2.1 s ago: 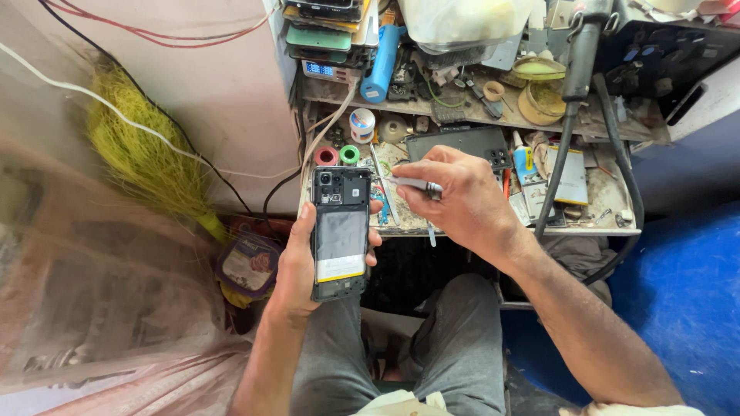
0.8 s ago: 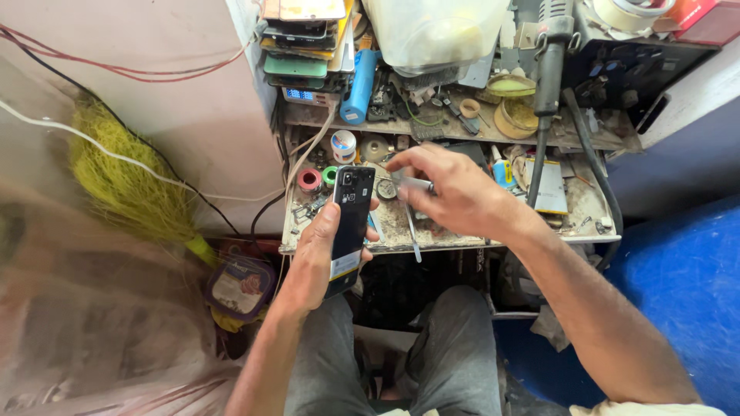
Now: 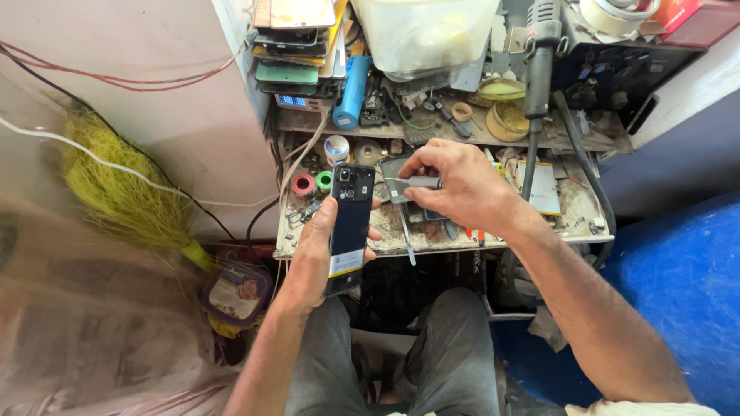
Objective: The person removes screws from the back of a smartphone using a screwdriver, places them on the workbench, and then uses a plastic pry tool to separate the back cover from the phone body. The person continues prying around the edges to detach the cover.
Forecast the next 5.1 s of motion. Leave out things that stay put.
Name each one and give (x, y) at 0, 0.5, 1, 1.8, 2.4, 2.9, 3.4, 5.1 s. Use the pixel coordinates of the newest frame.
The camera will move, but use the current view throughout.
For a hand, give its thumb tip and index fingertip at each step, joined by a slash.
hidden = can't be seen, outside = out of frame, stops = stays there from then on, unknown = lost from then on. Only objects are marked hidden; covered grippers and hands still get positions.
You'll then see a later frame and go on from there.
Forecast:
black smartphone with exposed battery: (349, 228) (309, 252) (300, 267) (291, 294) (306, 299) (305, 308) (297, 319) (304, 277)
silver precision screwdriver: (419, 181) hidden hidden hidden (483, 211) stops
long thin pry tool: (406, 229) (406, 229) (406, 229) (406, 229) (388, 232) (405, 256) (369, 245) (344, 242)
left hand: (325, 197)/(367, 192) (273, 225)/(326, 211) (262, 241)/(318, 228) (252, 268)/(307, 251) (267, 270)/(323, 253) (283, 276)/(311, 270) (278, 288)/(301, 283) (289, 253)/(299, 243)
right hand: (409, 191)/(408, 174) (445, 168)/(448, 164) (465, 151)/(466, 132) (452, 227)/(460, 222) (415, 243)/(425, 246) (443, 283)/(442, 271) (398, 275)/(398, 270) unknown

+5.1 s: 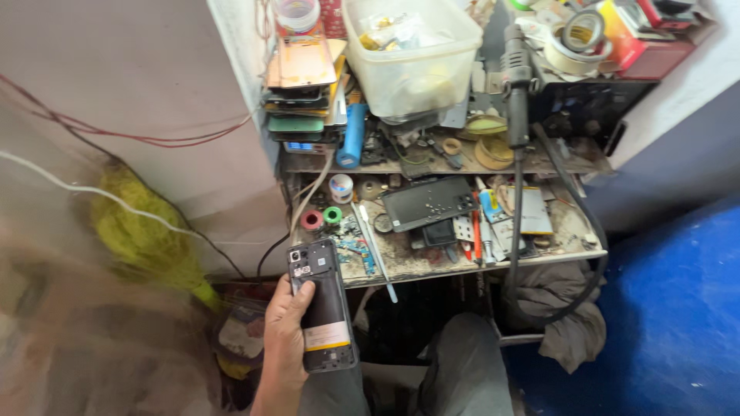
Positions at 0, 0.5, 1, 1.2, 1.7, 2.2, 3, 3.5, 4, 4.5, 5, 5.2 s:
black smartphone with exposed battery: (323, 306) (296, 316) (271, 340) (278, 338) (312, 338) (334, 333) (340, 327) (296, 339) (294, 341) (322, 303) (359, 271) (376, 261)
left hand: (308, 284)/(315, 273) (279, 298)/(285, 282) (251, 323)/(258, 305) (260, 319)/(273, 301) (295, 313)/(307, 294) (319, 310)/(322, 285) (329, 310)/(324, 286) (282, 321)/(280, 300) (278, 326)/(278, 305) (309, 288)/(308, 267) (354, 254)/(351, 235) (374, 242)/(369, 218)

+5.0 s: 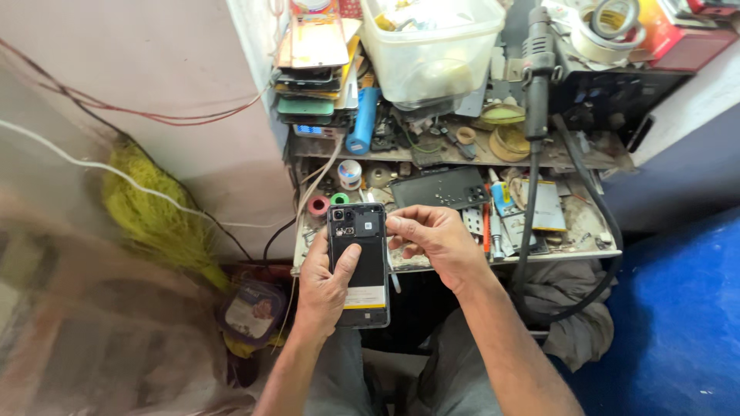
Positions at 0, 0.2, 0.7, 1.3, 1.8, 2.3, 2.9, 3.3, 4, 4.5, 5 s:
black smartphone with exposed battery: (361, 265) (379, 255) (411, 217) (408, 215) (368, 233) (356, 254) (384, 354) (361, 356) (369, 412) (361, 405) outside
long thin pry tool: (394, 278) (394, 278) (394, 278) (394, 278) (394, 278) (394, 278) (394, 278) (394, 278) (394, 278) (396, 277) (545, 372)
small SIM card tray: hidden hidden hidden (443, 172) (427, 194) stops
left hand: (356, 248)/(355, 228) (377, 236)/(373, 211) (409, 195)/(405, 180) (406, 191)/(401, 179) (362, 211)/(362, 197) (350, 230)/(350, 216) (339, 350)/(350, 273) (349, 349)/(326, 324) (377, 406)/(382, 376) (353, 379)/(374, 354) (388, 367)/(442, 374)
right hand: (396, 221)/(389, 223) (414, 208)/(408, 211) (444, 168)/(437, 178) (455, 161)/(447, 171) (453, 169)/(451, 179) (452, 171)/(452, 168) (420, 372)/(392, 374) (416, 403)/(388, 374) (398, 288)/(410, 279) (417, 299)/(416, 277) (524, 407)/(513, 403)

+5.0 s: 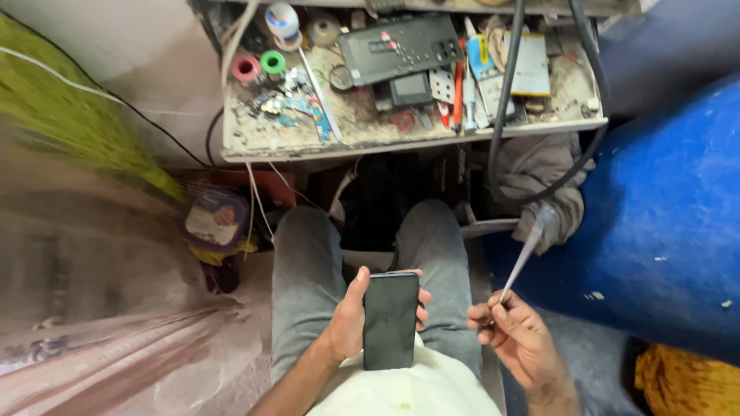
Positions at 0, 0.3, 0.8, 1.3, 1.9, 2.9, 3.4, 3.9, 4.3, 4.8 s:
black smartphone with exposed battery: (391, 320) (410, 341) (417, 347) (419, 348) (417, 350) (403, 349) (402, 350) (404, 349) stops
long thin pry tool: (523, 257) (537, 270) (538, 287) (534, 284) (522, 299) (515, 307) (517, 315) (510, 341) (512, 331) (497, 340)
left hand: (362, 264)/(418, 273) (388, 288)/(443, 302) (396, 298)/(449, 327) (399, 303)/(451, 332) (401, 305)/(449, 334) (373, 299)/(429, 327) (373, 303)/(426, 328) (374, 309)/(420, 326) (375, 308)/(422, 327) (389, 301)/(433, 332)
right hand: (499, 305)/(488, 301) (478, 303)/(479, 291) (468, 315)/(467, 307) (471, 315)/(468, 310) (457, 319)/(456, 310) (460, 323)/(468, 313) (456, 327)/(465, 318) (441, 326)/(454, 321) (449, 326)/(461, 320) (447, 329)/(456, 321)

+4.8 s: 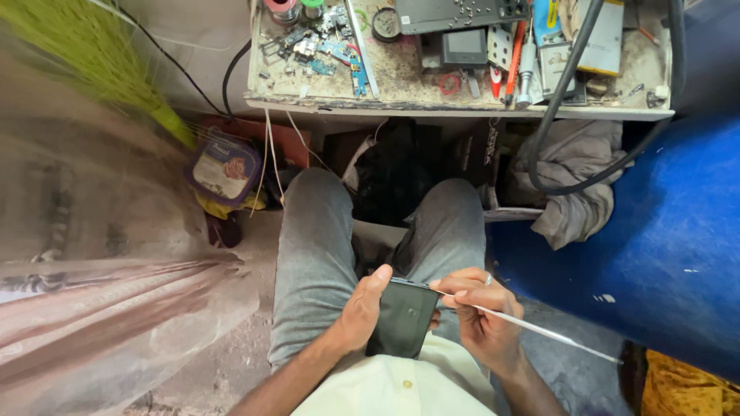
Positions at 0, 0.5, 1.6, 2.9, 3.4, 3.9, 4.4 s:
black smartphone with exposed battery: (404, 318) (404, 317) (425, 315) (423, 326) (410, 345) (408, 353) (402, 362)
long thin pry tool: (530, 326) (501, 323) (525, 346) (553, 327) (532, 341) (516, 352) (510, 349)
left hand: (385, 266)/(430, 300) (387, 267)/(421, 300) (442, 309)/(427, 296) (442, 329)/(418, 320) (432, 349)/(416, 333) (429, 361)/(418, 339) (432, 371)/(428, 341)
right hand: (449, 299)/(459, 292) (431, 303)/(436, 293) (465, 301)/(484, 302) (470, 308)/(483, 304) (460, 323)/(471, 321) (452, 335)/(462, 331) (450, 340)/(457, 336)

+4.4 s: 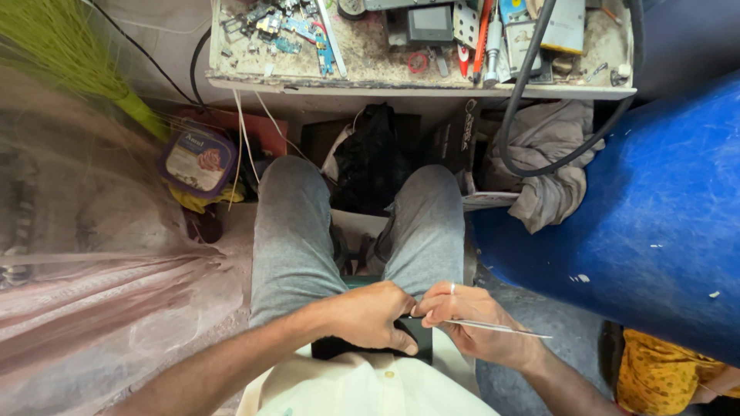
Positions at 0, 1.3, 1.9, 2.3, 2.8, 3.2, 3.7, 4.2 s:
black smartphone with exposed battery: (382, 344) (373, 332) (373, 325) stops
long thin pry tool: (486, 326) (460, 307) (410, 305) (429, 286) (408, 303) (433, 294) (457, 295) (432, 308)
left hand: (411, 352)/(408, 324) (365, 265)/(381, 316) (371, 250)/(380, 288) (364, 244)/(378, 295) (367, 247)/(368, 284) (361, 253)/(374, 298) (361, 258)/(380, 312) (363, 251)/(372, 299)
right hand: (428, 320)/(434, 316) (391, 321)/(401, 309) (353, 315)/(360, 307) (369, 309)/(376, 295) (350, 309)/(354, 300) (363, 315)/(370, 302) (388, 317)/(399, 304) (361, 316)/(371, 306)

